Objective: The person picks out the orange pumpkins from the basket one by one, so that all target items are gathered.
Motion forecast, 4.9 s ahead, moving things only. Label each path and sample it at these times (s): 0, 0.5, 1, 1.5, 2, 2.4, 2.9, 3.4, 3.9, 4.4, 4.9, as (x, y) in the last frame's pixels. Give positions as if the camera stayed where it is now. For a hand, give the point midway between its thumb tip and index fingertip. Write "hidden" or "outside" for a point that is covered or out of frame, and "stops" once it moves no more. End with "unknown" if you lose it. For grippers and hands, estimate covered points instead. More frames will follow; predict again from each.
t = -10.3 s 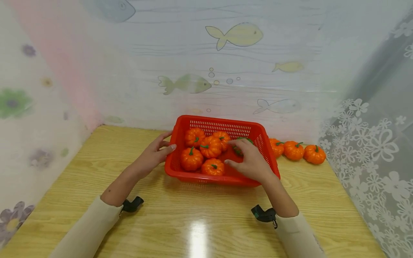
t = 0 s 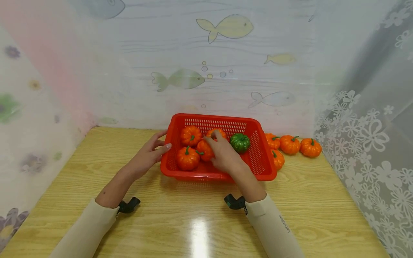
small orange pumpkin: (205, 149) (207, 152) (209, 151) (215, 155) (233, 160) (251, 162) (272, 161) (294, 161) (311, 159) (316, 160) (313, 164)
right hand: (205, 149) (204, 151) (207, 151) (213, 155) (229, 159) (246, 161) (265, 159) (284, 159) (303, 157) (308, 157) (306, 161)

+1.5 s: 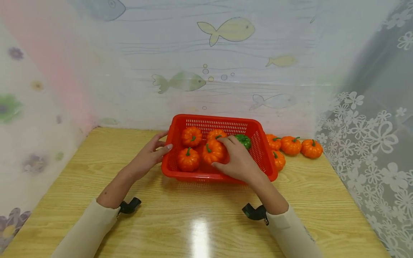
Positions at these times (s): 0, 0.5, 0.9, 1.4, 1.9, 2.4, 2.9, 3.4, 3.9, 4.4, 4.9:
small orange pumpkin: (214, 152) (228, 157) (244, 158) (263, 157) (284, 158) (301, 157) (307, 158) (305, 162) (302, 166) stops
right hand: (213, 152) (227, 157) (243, 159) (261, 157) (281, 157) (300, 156) (306, 157) (305, 161) (301, 165) (300, 165) (300, 159)

